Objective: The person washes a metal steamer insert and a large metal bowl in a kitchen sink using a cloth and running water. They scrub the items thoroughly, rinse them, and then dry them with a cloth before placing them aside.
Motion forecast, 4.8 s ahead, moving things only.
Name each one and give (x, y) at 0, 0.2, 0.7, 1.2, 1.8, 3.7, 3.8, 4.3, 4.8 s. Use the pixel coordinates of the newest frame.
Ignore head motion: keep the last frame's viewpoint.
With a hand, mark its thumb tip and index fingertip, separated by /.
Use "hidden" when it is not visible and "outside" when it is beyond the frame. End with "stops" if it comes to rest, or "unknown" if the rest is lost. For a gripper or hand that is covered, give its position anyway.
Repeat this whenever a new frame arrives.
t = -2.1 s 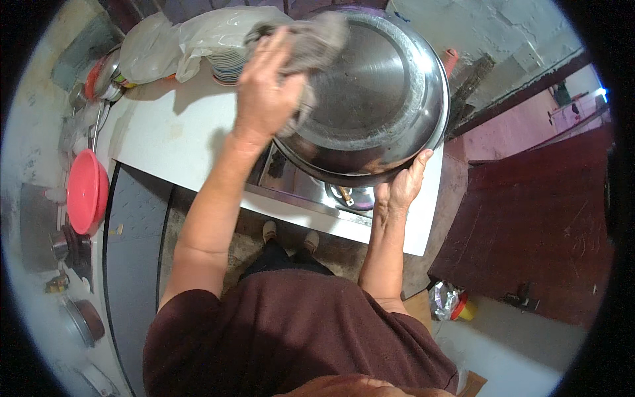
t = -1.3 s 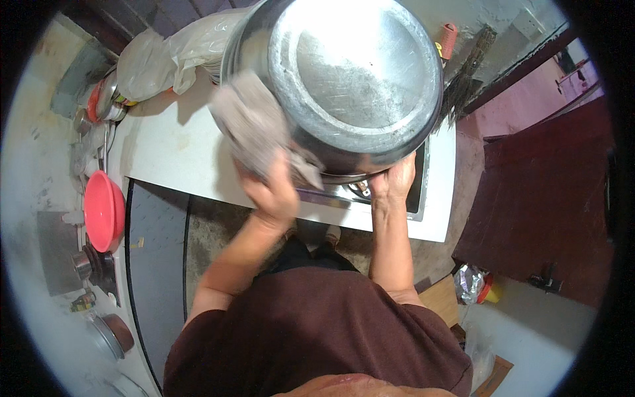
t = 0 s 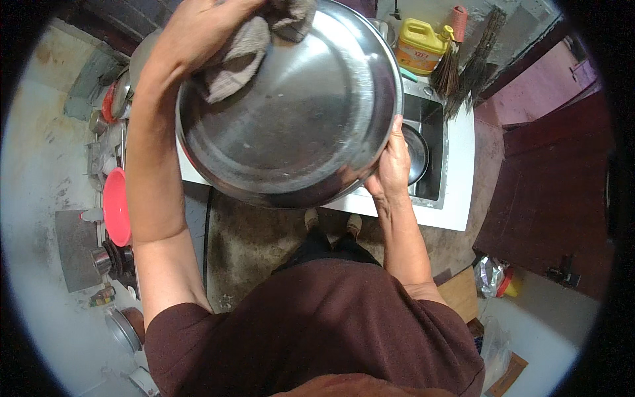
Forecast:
large steel bowl: (290, 104) (282, 121) (284, 125) (273, 145) (280, 151) (255, 153) (268, 143) (292, 163) (296, 149)
grey cloth: (248, 48) (354, 72) (202, 119) (210, 195) (241, 141) (290, 134) (316, 144) (245, 183) (239, 187)
left hand: outside (341, 83)/(363, 70) (187, 89)/(202, 77) (208, 189)/(205, 172) (241, 139)/(213, 129) (308, 160)/(304, 144) (310, 171)/(308, 152) (232, 194)/(240, 182) (245, 201)/(227, 194)
right hand: (399, 117)/(368, 105) (403, 110)/(359, 99) (304, 176)/(322, 174) (328, 176)/(364, 130) (331, 178)/(331, 164) (308, 173)/(317, 155) (317, 169)/(321, 155) (352, 186)/(349, 175) (350, 181)/(351, 170)

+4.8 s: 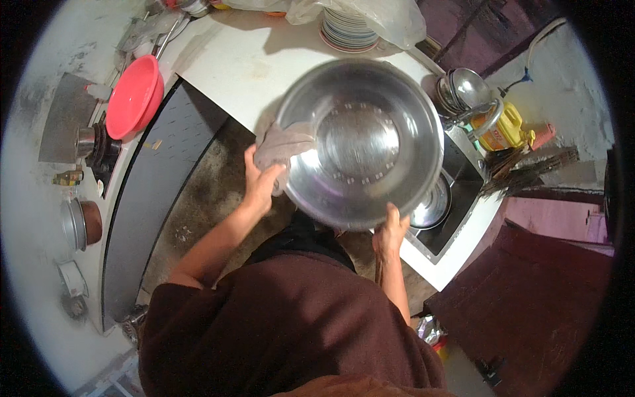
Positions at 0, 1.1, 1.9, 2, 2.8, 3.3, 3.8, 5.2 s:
large steel bowl: (357, 144) (280, 91) (272, 88) stops
grey cloth: (282, 147) (234, 138) (252, 173) (255, 173) (304, 175) (449, 191) (439, 171) (393, 125)
steel lid with white knob: (431, 203) (431, 203) (432, 186) (436, 184) (461, 201) (450, 226) (480, 224) (484, 134)
left hand: (282, 164)/(264, 145) (231, 160)/(228, 136) (245, 176)/(248, 167) (249, 177)/(253, 165) (291, 168)/(300, 157) (415, 209)/(458, 175) (418, 130)/(440, 129) (402, 121)/(406, 122)
right hand: (390, 204)/(393, 194) (367, 146)/(384, 148) (438, 211)/(442, 207) (440, 210)/(445, 203) (447, 218)/(452, 213) (447, 200)/(454, 190) (464, 210)/(474, 195) (496, 183)/(495, 169)

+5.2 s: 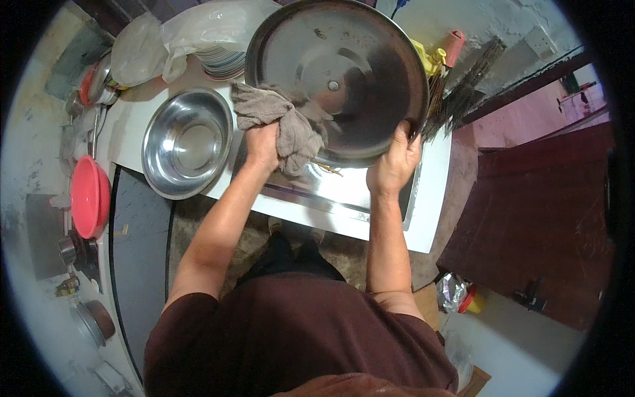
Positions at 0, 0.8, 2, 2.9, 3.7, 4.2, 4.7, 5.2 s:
grey cloth: (281, 124) (254, 103) (273, 174) (270, 188) (356, 148) (303, 191) (298, 149) (304, 143)
steel lid with white knob: (336, 83) (291, 124) (311, 153) (312, 152) (299, 140) (316, 137) (332, 98) (321, 83)
left hand: (286, 116)/(294, 115) (280, 110)/(268, 80) (256, 142)/(263, 112) (248, 151)/(282, 111) (357, 190)/(371, 164) (313, 220)/(319, 208) (317, 177)/(323, 173) (324, 171)/(329, 164)
right hand: (402, 122)/(396, 108) (351, 144)/(337, 137) (392, 171)/(372, 159) (408, 188)/(389, 169) (384, 167)/(363, 157) (400, 166)/(383, 152) (403, 140)/(392, 121) (386, 140)/(382, 126)

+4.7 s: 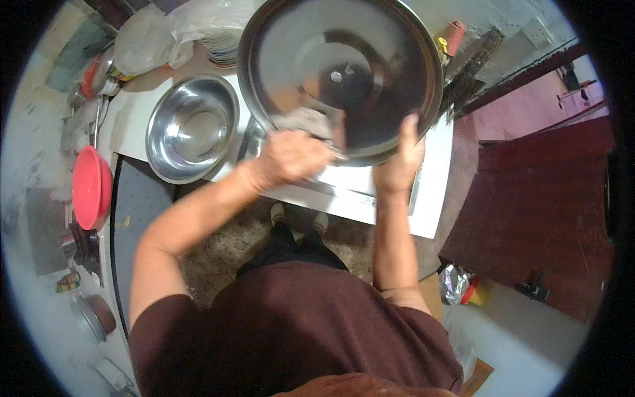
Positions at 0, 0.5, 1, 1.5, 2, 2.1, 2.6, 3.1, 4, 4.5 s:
grey cloth: (306, 127) (312, 121) (298, 116) (236, 179) (222, 107) (318, 67) (271, 137) (261, 149) (235, 121) (196, 80)
steel lid with white knob: (339, 77) (328, 64) (316, 64) (292, 97) (315, 112) (315, 133) (308, 133) (307, 133) (326, 92) (326, 120)
left hand: (324, 155)/(330, 150) (331, 148)/(337, 141) (324, 147)/(329, 137) (204, 123)/(229, 98) (232, 103)/(224, 72) (329, 132)/(319, 77) (251, 54)/(270, 53) (236, 59)/(259, 56) (221, 106)/(210, 84) (167, 65)/(187, 40)
right hand: (408, 117)/(397, 101) (392, 118)/(386, 106) (375, 124)/(369, 109) (383, 124)/(357, 107) (347, 136)/(348, 119) (330, 141)/(330, 125) (336, 192)/(340, 159) (355, 190)/(361, 154) (401, 145)/(393, 112) (398, 168)/(394, 130)

